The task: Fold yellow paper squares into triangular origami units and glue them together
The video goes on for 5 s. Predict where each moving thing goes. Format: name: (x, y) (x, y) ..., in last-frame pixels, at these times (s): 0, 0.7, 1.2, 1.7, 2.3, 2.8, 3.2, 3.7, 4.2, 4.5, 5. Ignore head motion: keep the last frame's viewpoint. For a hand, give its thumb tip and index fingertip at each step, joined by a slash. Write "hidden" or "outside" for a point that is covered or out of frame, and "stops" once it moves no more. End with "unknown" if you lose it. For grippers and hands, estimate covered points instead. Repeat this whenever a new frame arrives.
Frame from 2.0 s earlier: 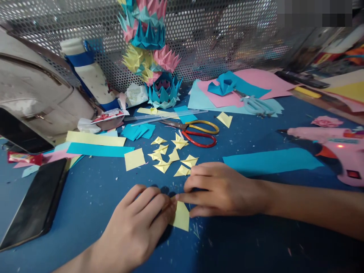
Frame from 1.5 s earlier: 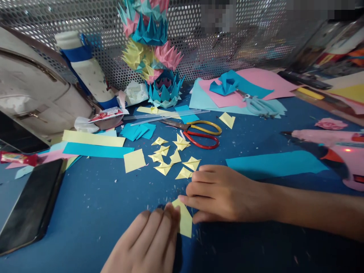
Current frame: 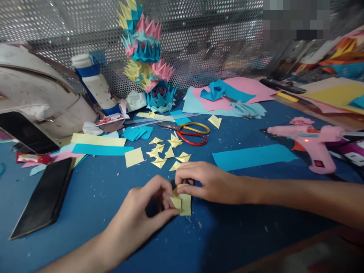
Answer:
left hand: (177, 205)/(174, 201) (176, 219)/(182, 204) (172, 213)/(180, 202) (171, 214)/(180, 202) (170, 216)/(181, 201) (167, 215)/(187, 201) (167, 215)/(185, 206) (176, 197)/(182, 202) (178, 190)/(175, 195) (179, 195)/(176, 190) (188, 229)/(193, 209)
right hand: (175, 190)/(183, 192) (180, 191)/(188, 188) (185, 191)/(182, 195) (188, 199)/(186, 196) (188, 203)/(199, 200) (192, 215)/(189, 197) (197, 208)/(194, 199) (185, 197)/(188, 188) (182, 195)/(185, 189) (182, 187)/(188, 192) (182, 194)/(193, 189)

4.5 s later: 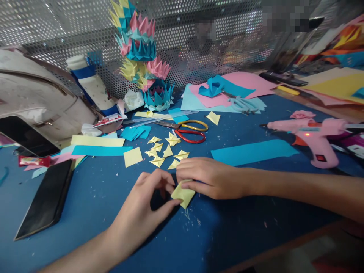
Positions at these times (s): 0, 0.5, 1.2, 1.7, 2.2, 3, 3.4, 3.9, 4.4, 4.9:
left hand: (177, 193)/(174, 188) (186, 226)/(192, 206) (177, 220)/(189, 207) (178, 214)/(189, 206) (178, 218)/(189, 205) (177, 225)/(190, 207) (179, 227)/(192, 212) (178, 228)/(190, 212) (166, 207)/(183, 196) (175, 212)/(184, 213)
right hand: (179, 185)/(186, 190) (181, 191)/(191, 187) (188, 189)/(185, 193) (187, 190)/(183, 193) (185, 192)/(180, 192) (200, 201)/(210, 198) (191, 200)/(196, 196) (186, 189)/(182, 189) (187, 196)/(194, 201) (188, 199)/(191, 183)

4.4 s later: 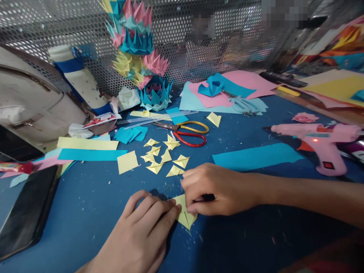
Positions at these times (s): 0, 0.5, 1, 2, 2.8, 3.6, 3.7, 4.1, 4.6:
small yellow origami paper square: (185, 211) (183, 213) (181, 211) (182, 211) (182, 211) (188, 217) (190, 217) (189, 218) (191, 215)
left hand: (165, 224)/(183, 210) (176, 235)/(186, 230) (173, 238)/(186, 217) (170, 229)/(181, 210) (168, 234)/(181, 210) (174, 249)/(187, 228) (175, 252)/(190, 233) (173, 251)/(188, 232) (176, 240)/(187, 220)
right hand: (188, 210)/(196, 215) (189, 211)/(192, 194) (182, 190)/(184, 193) (185, 187)/(184, 193) (185, 196)/(193, 194) (182, 195)/(187, 197) (182, 198)/(188, 199) (185, 202)/(191, 203) (183, 199)/(184, 195)

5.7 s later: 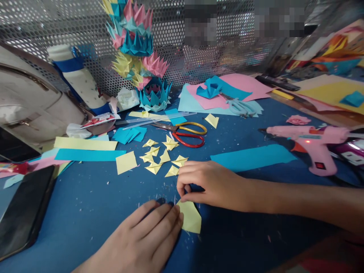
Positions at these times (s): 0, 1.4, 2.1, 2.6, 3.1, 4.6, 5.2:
left hand: (175, 242)/(186, 220) (181, 194)/(184, 202) (183, 207)/(183, 207) (169, 210)/(178, 203) (180, 226)/(191, 208) (182, 236)/(197, 215) (182, 234)/(195, 218)
right hand: (180, 200)/(185, 197) (198, 219)/(192, 214) (200, 219)/(193, 212) (196, 209)/(189, 200) (198, 213)/(190, 203) (190, 198)/(192, 200) (197, 197)/(195, 202)

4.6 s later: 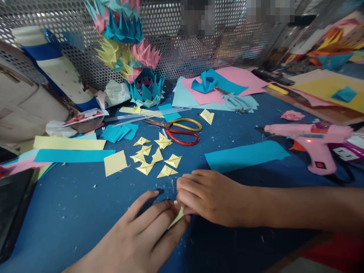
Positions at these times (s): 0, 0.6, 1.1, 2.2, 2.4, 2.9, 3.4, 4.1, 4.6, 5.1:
left hand: (173, 242)/(190, 217) (173, 239)/(187, 221) (171, 244)/(186, 223) (173, 239)/(186, 225) (173, 237)/(187, 223) (175, 233)/(189, 221) (173, 242)/(190, 220) (173, 238)/(189, 221) (171, 236)/(188, 217) (175, 237)/(189, 218)
right hand: (183, 199)/(184, 200) (189, 200)/(187, 204) (187, 207)/(188, 207) (182, 212)/(184, 206) (182, 211)/(183, 205) (181, 211)/(184, 202) (181, 203)/(184, 200) (187, 208)/(186, 206) (180, 208)/(184, 201) (181, 200)/(183, 197)

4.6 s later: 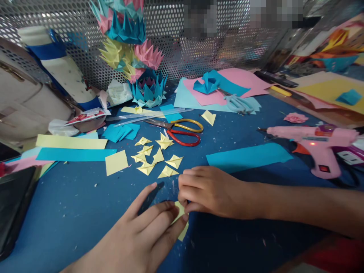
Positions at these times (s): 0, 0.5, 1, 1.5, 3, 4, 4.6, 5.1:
left hand: (171, 238)/(189, 219) (176, 238)/(190, 219) (174, 236)/(189, 220) (173, 245)/(187, 224) (180, 247)/(186, 229) (168, 241)/(187, 231) (185, 267)/(192, 223) unknown
right hand: (181, 209)/(184, 202) (182, 201)/(184, 198) (195, 215)/(188, 208) (192, 216)/(191, 212) (197, 230)/(194, 223) (186, 202)/(193, 205) (184, 197)/(186, 197) (190, 194)/(187, 200)

